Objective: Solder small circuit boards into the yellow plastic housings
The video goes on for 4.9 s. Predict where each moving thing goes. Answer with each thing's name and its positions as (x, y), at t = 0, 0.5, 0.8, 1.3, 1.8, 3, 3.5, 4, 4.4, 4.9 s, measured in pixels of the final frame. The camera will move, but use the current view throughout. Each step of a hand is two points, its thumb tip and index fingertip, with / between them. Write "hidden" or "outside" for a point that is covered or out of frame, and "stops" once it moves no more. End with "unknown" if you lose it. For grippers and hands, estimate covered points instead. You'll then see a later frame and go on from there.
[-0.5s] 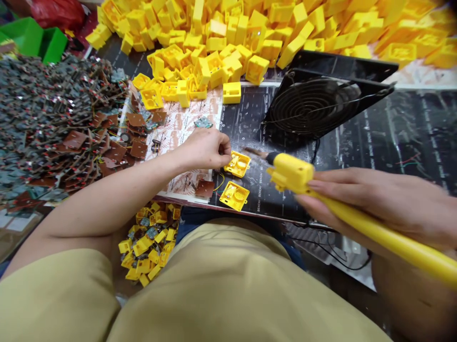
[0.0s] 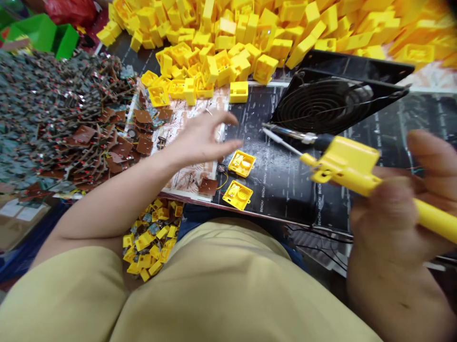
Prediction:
yellow soldering gun: (368, 182) (362, 179) (358, 177) (327, 206) (315, 210) hidden (334, 173) (266, 117) (246, 117) (257, 142)
yellow plastic housing: (239, 91) (239, 91) (239, 91) (239, 91) (239, 91) (240, 90) (245, 119) (233, 133) (234, 133) (236, 148)
small wired circuit board: (206, 124) (206, 124) (206, 124) (206, 124) (206, 124) (206, 124) (207, 125) (208, 125) (208, 126) (195, 146)
left hand: (231, 143)/(230, 135) (209, 146)/(210, 145) (223, 153)/(226, 156) (229, 157)/(226, 165) (228, 158)/(225, 163) (237, 105)/(241, 97) (245, 114)/(253, 111) (219, 124)/(228, 117) (211, 134)/(216, 126) (201, 153)/(208, 148)

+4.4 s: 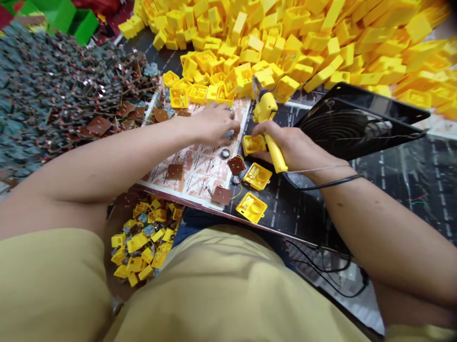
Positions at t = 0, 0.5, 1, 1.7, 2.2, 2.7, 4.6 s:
yellow soldering gun: (269, 131) (278, 157) (305, 185) (272, 184) (300, 213) (344, 259) (422, 225)
yellow plastic housing: (254, 144) (257, 160) (258, 174) (250, 186) stops
small wired circuit board: (230, 134) (217, 152) (239, 160) (228, 187) (229, 187) hidden (225, 189)
left hand: (228, 142)/(233, 134) (220, 160)/(225, 155) (233, 161)/(231, 160) (223, 177)/(218, 178) (234, 186)/(232, 185) (234, 187)/(234, 187) (238, 174)/(239, 170)
right hand: (253, 154)/(253, 135) (259, 173)/(258, 159) (274, 196)/(276, 180) (251, 198)/(249, 181) unknown

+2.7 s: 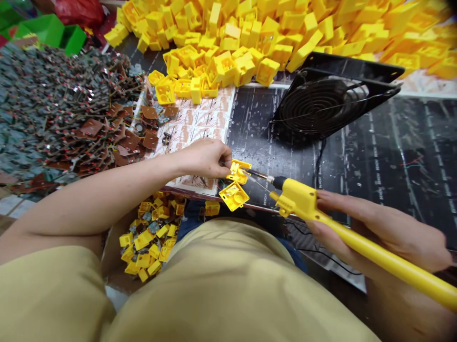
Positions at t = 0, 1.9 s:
yellow soldering gun: (323, 219) (400, 179)
left hand: (223, 172)/(225, 172) (227, 159)/(229, 156)
right hand: (307, 220)/(321, 189) outside/(382, 169)

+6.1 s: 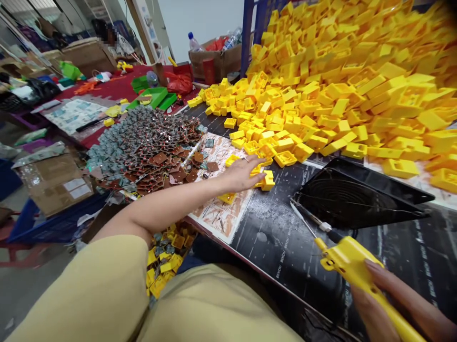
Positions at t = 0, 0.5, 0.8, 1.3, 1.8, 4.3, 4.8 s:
yellow soldering gun: hidden hidden (243, 194) (275, 225) (311, 251) (394, 319) (386, 306)
yellow plastic housing: (228, 197) (230, 196) (231, 197) (265, 228) (268, 241) stops
small wired circuit board: hidden (217, 135) (208, 121) (224, 200) (235, 225) (248, 228) (248, 228)
left hand: (260, 169)/(261, 158) (218, 136)/(214, 133) (210, 113)/(208, 117) (233, 193)/(236, 196) (240, 214)/(240, 212) (252, 204)/(242, 207) (235, 188)/(245, 182)

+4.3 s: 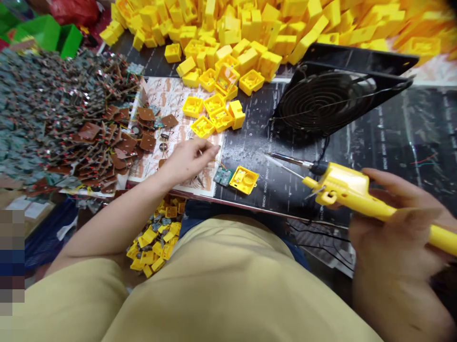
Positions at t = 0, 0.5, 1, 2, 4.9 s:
yellow soldering gun: (364, 201) (359, 193) (337, 194) (300, 195) (438, 155)
left hand: (220, 149)/(213, 157) (193, 136)/(206, 127) (209, 147)/(221, 134) (252, 175)/(256, 157) unknown
right hand: (392, 207)/(373, 173) (437, 211)/(364, 168) unknown

